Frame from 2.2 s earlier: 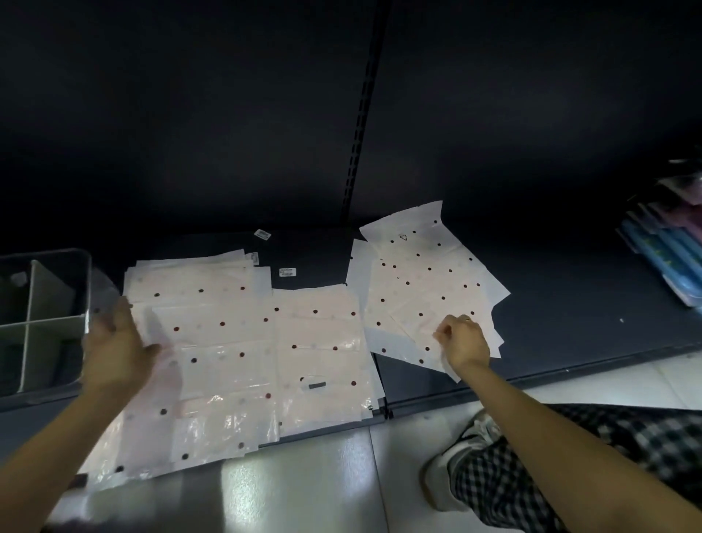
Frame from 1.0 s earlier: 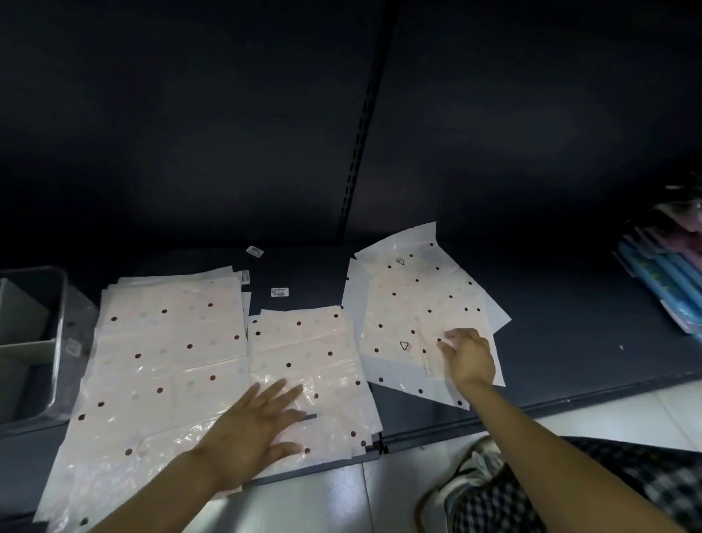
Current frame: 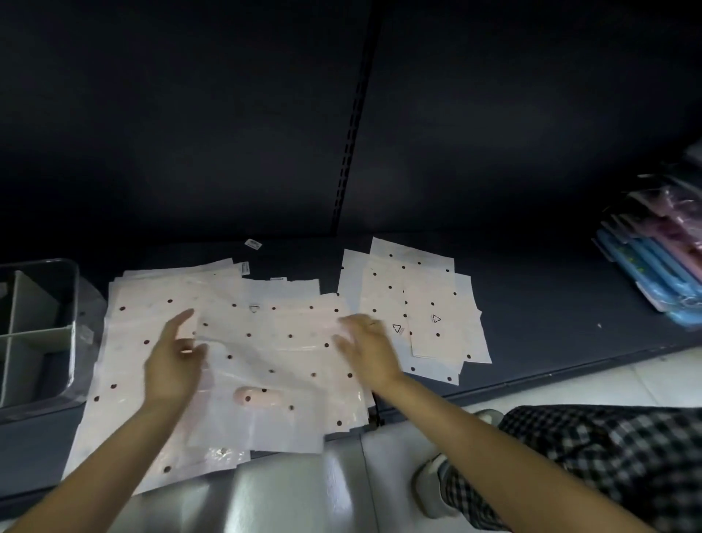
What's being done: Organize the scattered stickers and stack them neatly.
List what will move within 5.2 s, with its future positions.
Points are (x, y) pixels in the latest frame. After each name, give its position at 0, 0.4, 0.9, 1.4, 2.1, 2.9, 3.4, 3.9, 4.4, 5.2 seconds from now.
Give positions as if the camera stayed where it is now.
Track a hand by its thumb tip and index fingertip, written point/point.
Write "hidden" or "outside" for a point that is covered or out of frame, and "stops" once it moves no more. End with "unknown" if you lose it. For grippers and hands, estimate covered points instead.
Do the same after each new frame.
large pink dotted plastic bag: (261, 363) (182, 329) (182, 322) stops
small pink dotted plastic bag: (444, 319) (440, 315) (372, 318) (302, 378) (313, 373) (315, 378) (313, 369) (318, 394) stops
small pink dotted plastic bag: hidden hidden hidden hidden (420, 312) (416, 305) (404, 311) (337, 263) (315, 333) (306, 338)
left hand: (202, 345)/(194, 310) (147, 372)/(148, 352) (296, 398)/(289, 340) (261, 323)/(278, 330) (309, 400)/(304, 395) (320, 359)/(310, 315) (312, 338)/(309, 335) (284, 318)/(286, 306) (290, 353)/(279, 326) (328, 401)/(324, 364)
right hand: (337, 336)/(338, 323) (414, 341)/(435, 332) (352, 312)/(357, 315) (330, 317)/(349, 294) (368, 310)/(384, 293) (414, 337)/(421, 324) (425, 310)/(422, 310) (375, 281)/(368, 279) (360, 321)/(342, 318) (427, 311)/(424, 315)

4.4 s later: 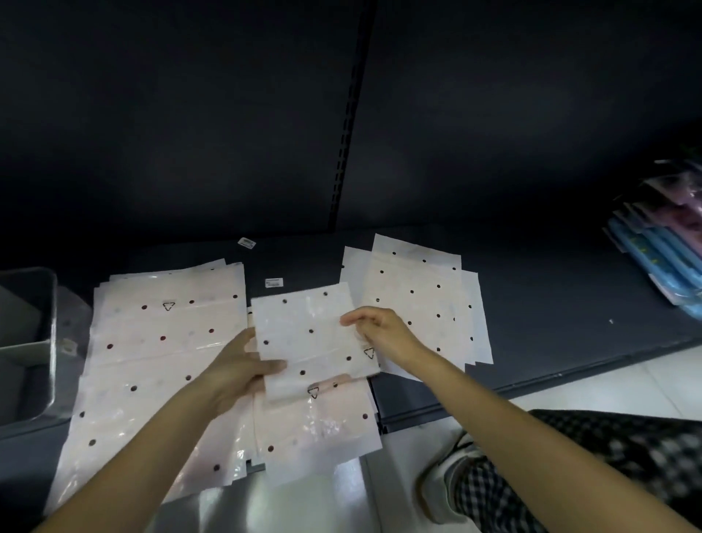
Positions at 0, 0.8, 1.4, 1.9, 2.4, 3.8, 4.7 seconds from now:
large pink dotted plastic bag: hidden hidden hidden (473, 323) (473, 323) (429, 330) (193, 392)
large pink dotted plastic bag: hidden hidden (413, 300) (409, 301) (409, 314) (196, 414) hidden
small pink dotted plastic bag: (415, 302) (404, 308) (311, 375) (315, 380) (315, 380) (315, 380) hidden
stack of small pink dotted bags: (316, 401) (316, 401) (316, 401) (316, 401) (316, 401) (316, 401) (313, 386)
left hand: (286, 362)/(274, 331) (327, 412)/(323, 370) (270, 367)/(237, 326) (302, 408)/(306, 362) (302, 407)/(308, 364) (115, 405)/(113, 394) (193, 434)/(188, 390)
right hand: (360, 325)/(340, 322) (430, 311)/(428, 315) (374, 338)/(390, 314) (420, 336)/(420, 331) (412, 322)/(408, 323) (405, 293)/(410, 299) (325, 367)/(360, 337)

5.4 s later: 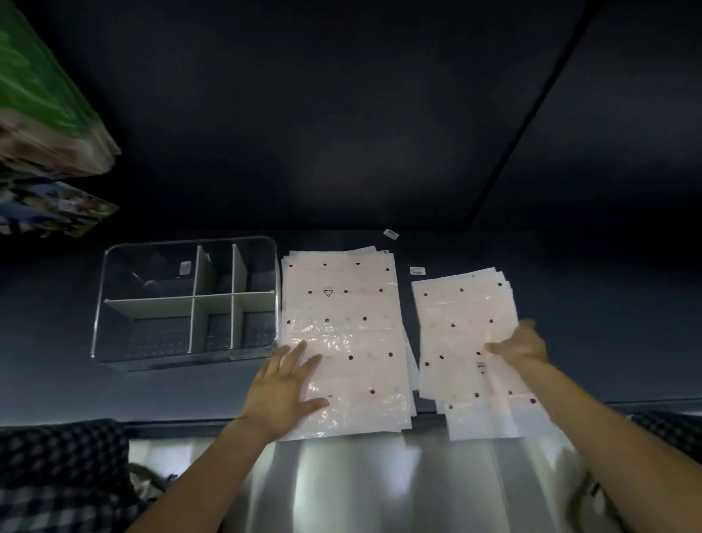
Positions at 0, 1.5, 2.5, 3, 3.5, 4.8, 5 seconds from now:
large pink dotted plastic bag: (346, 352) (352, 359) (348, 387) (348, 373) (356, 365) (358, 372) (359, 374)
left hand: (328, 396)/(318, 346) (342, 392)/(345, 372) (310, 435)/(309, 412) (320, 423)/(320, 384) (322, 377)/(303, 343) (360, 434)/(369, 383) (357, 435)/(366, 385)
right hand: (485, 347)/(519, 330) (402, 310)/(396, 336) (396, 408)/(398, 385) (381, 392)/(381, 395) (396, 352)/(394, 359) (362, 392)/(378, 354) (382, 376)/(402, 348)

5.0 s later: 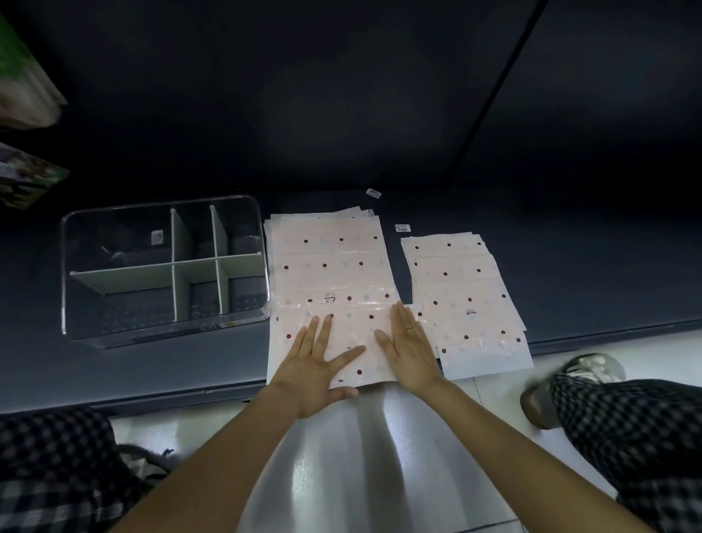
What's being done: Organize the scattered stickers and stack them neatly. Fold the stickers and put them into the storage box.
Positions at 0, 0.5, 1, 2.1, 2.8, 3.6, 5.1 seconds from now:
large pink dotted plastic bag: (353, 332) (359, 333) (360, 357) (340, 334) (345, 339) (347, 341) (116, 213)
left hand: (357, 387)/(362, 339) (355, 380)/(358, 345) (342, 412)/(347, 368) (330, 344)/(326, 355) (354, 389)/(349, 334) (352, 393)/(358, 341) (108, 304)/(47, 291)
right hand: (377, 330)/(394, 303) (394, 324)/(404, 318) (371, 383)/(371, 387) (356, 327)/(377, 344) (360, 322)/(373, 337) (359, 358)/(358, 348) (116, 203)/(116, 194)

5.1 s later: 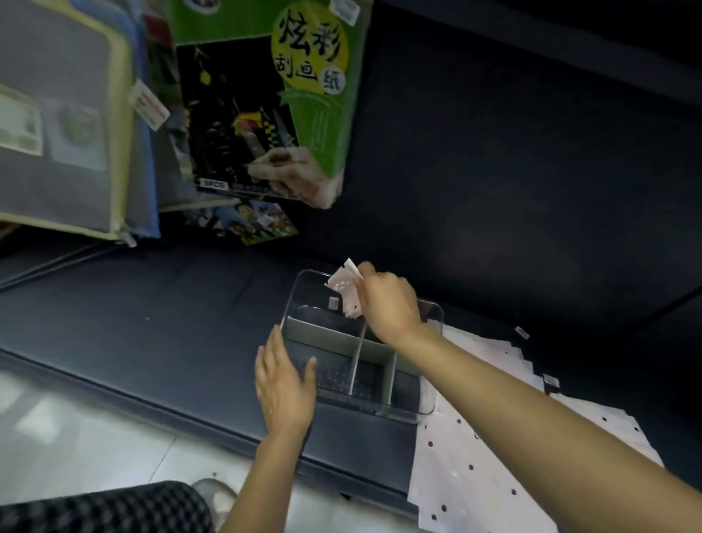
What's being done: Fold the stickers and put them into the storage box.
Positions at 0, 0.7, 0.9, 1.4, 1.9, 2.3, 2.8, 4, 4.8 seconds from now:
large pink dotted plastic bag: (346, 286) (301, 297) (304, 298) (318, 304) stops
large pink dotted plastic bag: hidden hidden hidden (484, 467) (484, 489) (519, 487) (503, 423) (495, 427) (486, 469)
left hand: (311, 357)/(274, 327) (339, 374)/(271, 329) (340, 371)/(276, 328) (463, 497)/(457, 451) outside/(467, 506) (484, 492)/(478, 477) (504, 491)/(499, 443) (477, 493)/(455, 429) (464, 508)/(464, 466)
right hand: (364, 285)/(365, 277) (292, 287)/(296, 310) (303, 295)/(303, 318) (499, 473)/(498, 440) outside (576, 511)/(571, 526) (538, 390)/(532, 394) (530, 486)/(533, 457) (536, 521)/(518, 500)

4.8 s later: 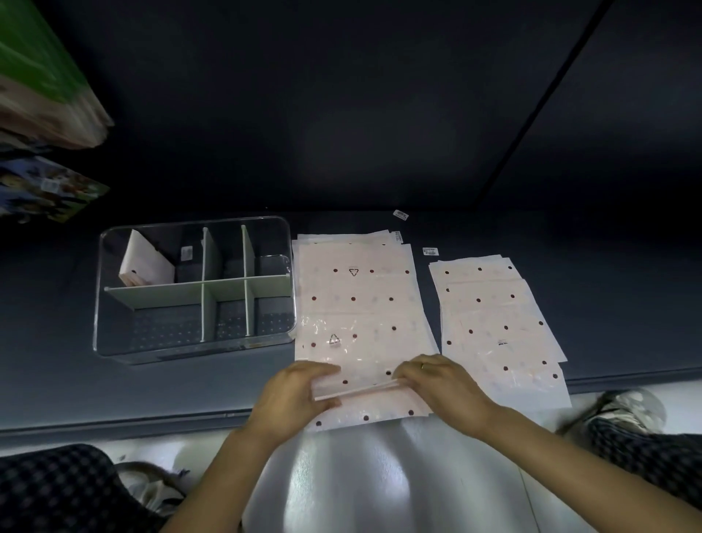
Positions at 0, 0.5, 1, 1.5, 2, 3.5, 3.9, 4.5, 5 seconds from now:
large pink dotted plastic bag: (360, 357) (361, 357) (362, 351) (366, 350) (370, 350) (369, 353) (375, 356) (378, 394) (375, 395)
left hand: (342, 398)/(340, 363) (328, 383)/(320, 393) (326, 364)/(309, 378) (367, 375)/(356, 343) (367, 383)/(351, 334) (347, 400)/(330, 341) (362, 382)/(346, 340) (358, 406)/(382, 380) (347, 401)/(375, 377)
right hand: (409, 383)/(392, 372) (391, 362)/(402, 359) (381, 332)/(388, 339) (380, 323)/(387, 336) (376, 334)/(388, 332) (401, 371)/(416, 323) (447, 381)/(432, 384) (403, 475)/(381, 387) (398, 423)/(377, 384)

